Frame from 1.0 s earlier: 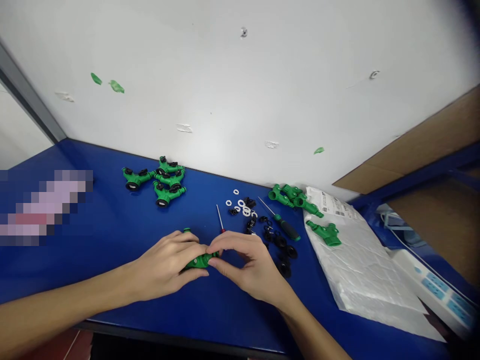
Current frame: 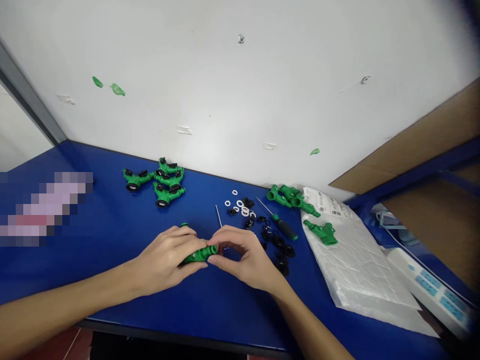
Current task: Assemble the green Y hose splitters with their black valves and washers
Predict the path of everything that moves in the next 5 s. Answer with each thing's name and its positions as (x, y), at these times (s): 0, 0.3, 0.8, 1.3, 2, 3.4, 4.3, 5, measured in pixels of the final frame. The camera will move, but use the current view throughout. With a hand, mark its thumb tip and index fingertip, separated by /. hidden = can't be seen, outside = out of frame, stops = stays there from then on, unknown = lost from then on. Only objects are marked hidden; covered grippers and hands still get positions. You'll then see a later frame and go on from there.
green Y hose splitter: (197, 255) (196, 248) (201, 254) (199, 249) (199, 252) (196, 237) (201, 243) (201, 243)
black valve knob: hidden hidden hidden hidden hidden (268, 233) (210, 243) (210, 244)
left hand: (203, 261)/(210, 250) (204, 260)/(208, 229) (207, 243)/(203, 242) (207, 250)/(202, 243) (204, 237)/(200, 240) (205, 244)/(197, 230) (207, 249)/(211, 234) (206, 250)/(211, 240)
right hand: (209, 258)/(206, 250) (218, 248)/(214, 241) (228, 253)/(224, 241) (220, 239)/(221, 244) (227, 245)/(221, 238) (268, 236)/(266, 233) (213, 248)/(206, 244) (212, 248)/(202, 237)

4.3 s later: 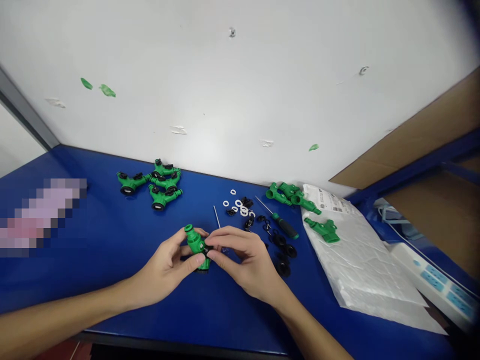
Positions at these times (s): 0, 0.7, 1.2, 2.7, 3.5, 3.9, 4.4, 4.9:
black valve knob: (206, 247) (207, 248) (207, 249) (207, 245) (207, 246) (204, 247) (200, 241) (199, 238)
left hand: (204, 253)/(208, 237) (203, 254)/(208, 243) (201, 254)/(210, 249) (201, 251)/(203, 253) (202, 253)/(208, 246) (198, 255)/(205, 253) (196, 246)/(202, 234) (198, 243)/(202, 233)
right hand: (210, 252)/(202, 248) (208, 252)/(198, 241) (212, 254)/(195, 246) (209, 256)/(203, 237) (207, 254)/(200, 233) (206, 255)/(205, 260) (277, 213)/(273, 216) (270, 225)/(270, 229)

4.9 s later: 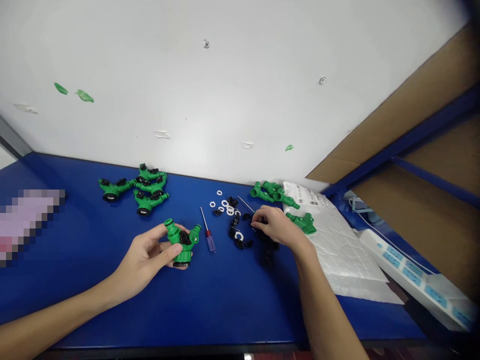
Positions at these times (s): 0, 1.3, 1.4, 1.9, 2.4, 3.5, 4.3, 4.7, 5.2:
green Y hose splitter: (182, 245) (185, 253) (185, 252) (182, 250) (182, 249) (182, 247) (171, 224) stops
black valve knob: (185, 238) (191, 249) (190, 248) (190, 250) (190, 250) (190, 248) (177, 223) stops
red-handled screwdriver: (208, 232) (208, 232) (208, 232) (208, 232) (208, 232) (208, 232) (226, 206) (223, 221) (225, 222)
small metal screw: hidden (195, 250) (194, 250) (194, 249) (192, 250) (195, 248) (181, 223) stops
left hand: (183, 243)/(188, 233) (187, 252)/(191, 243) (187, 250)/(190, 240) (187, 255)/(190, 245) (187, 254)/(189, 248) (187, 253)/(189, 244) (175, 228)/(174, 218) (174, 225)/(176, 216) (176, 227)/(178, 217)
right hand: (255, 222)/(255, 226) (200, 253)/(194, 257) (200, 250)/(193, 254) (202, 252)/(193, 252) (199, 249)/(193, 254) (202, 254)/(196, 247) (232, 214)/(229, 215) (235, 224)/(230, 219) (236, 225)/(230, 219)

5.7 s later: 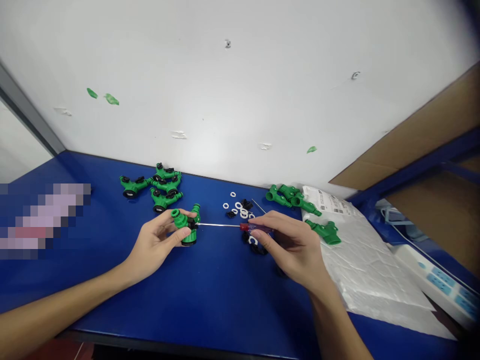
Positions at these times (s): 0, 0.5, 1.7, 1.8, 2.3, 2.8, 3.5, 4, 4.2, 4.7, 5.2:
right hand: (254, 230)/(248, 224) (256, 229)/(249, 223) (246, 233)/(245, 225) (248, 230)/(245, 232) (248, 230)/(246, 228) (251, 229)/(249, 229) (247, 231)/(246, 231) (245, 229)/(245, 239) (242, 238)/(242, 231) (243, 238)/(241, 232) (242, 240)/(239, 237)

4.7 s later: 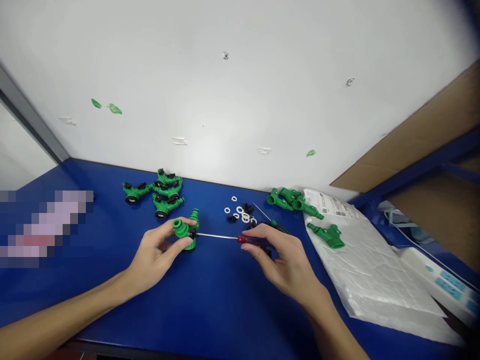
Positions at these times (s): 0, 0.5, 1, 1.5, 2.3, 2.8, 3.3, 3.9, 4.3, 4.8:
black valve knob: (192, 232) (193, 230) (197, 237) (199, 242) (197, 234) (197, 236) (197, 238) (196, 237) (194, 231) (196, 236)
red-handled screwdriver: (239, 238) (235, 239) (237, 240) (237, 242) (231, 239) (226, 242) (230, 241) (228, 241) (227, 242) (229, 245)
right hand: (246, 244)/(244, 238) (245, 246)/(241, 243) (245, 245)/(244, 241) (245, 239)/(244, 241) (247, 244)/(243, 239) (243, 245)/(238, 240) (242, 243)/(238, 244) (247, 246)/(236, 238) (239, 247)/(237, 241) (234, 247)/(234, 250)

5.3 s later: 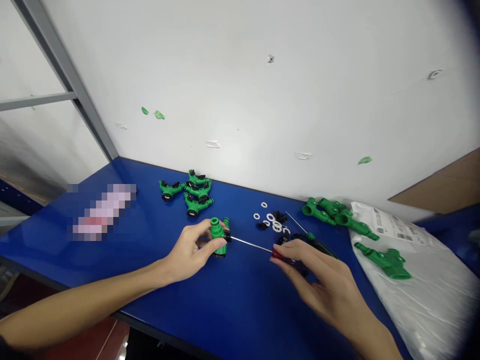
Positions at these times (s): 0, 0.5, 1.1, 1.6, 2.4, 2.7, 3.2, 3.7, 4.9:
green Y hose splitter: (219, 234) (226, 237) (221, 245) (222, 247) (232, 254) (235, 257) (231, 258) (230, 256) (230, 268)
black valve knob: (227, 236) (228, 234) (214, 241) (218, 245) (226, 252) (233, 257) (231, 255) (228, 255) (238, 281)
red-handled screwdriver: (273, 252) (306, 251) (267, 256) (257, 238) stops
black valve knob: hidden hidden hidden hidden (248, 251) (248, 256) (249, 256) (249, 250) (245, 260)
left hand: (225, 239)/(226, 232) (226, 235)/(227, 227) (228, 234)/(222, 226) (227, 238)/(215, 232) (230, 243)/(218, 242) (233, 255)/(231, 249) (238, 274)/(240, 240) (238, 273)/(240, 236) (236, 290)/(234, 228)
right hand: (280, 260)/(274, 255) (284, 243)/(284, 259) (256, 254)/(263, 265) (285, 240)/(293, 244) (246, 257)/(243, 248) (247, 261)/(243, 254) (254, 260)/(245, 267) (250, 259)/(246, 241) (249, 267)/(239, 254)

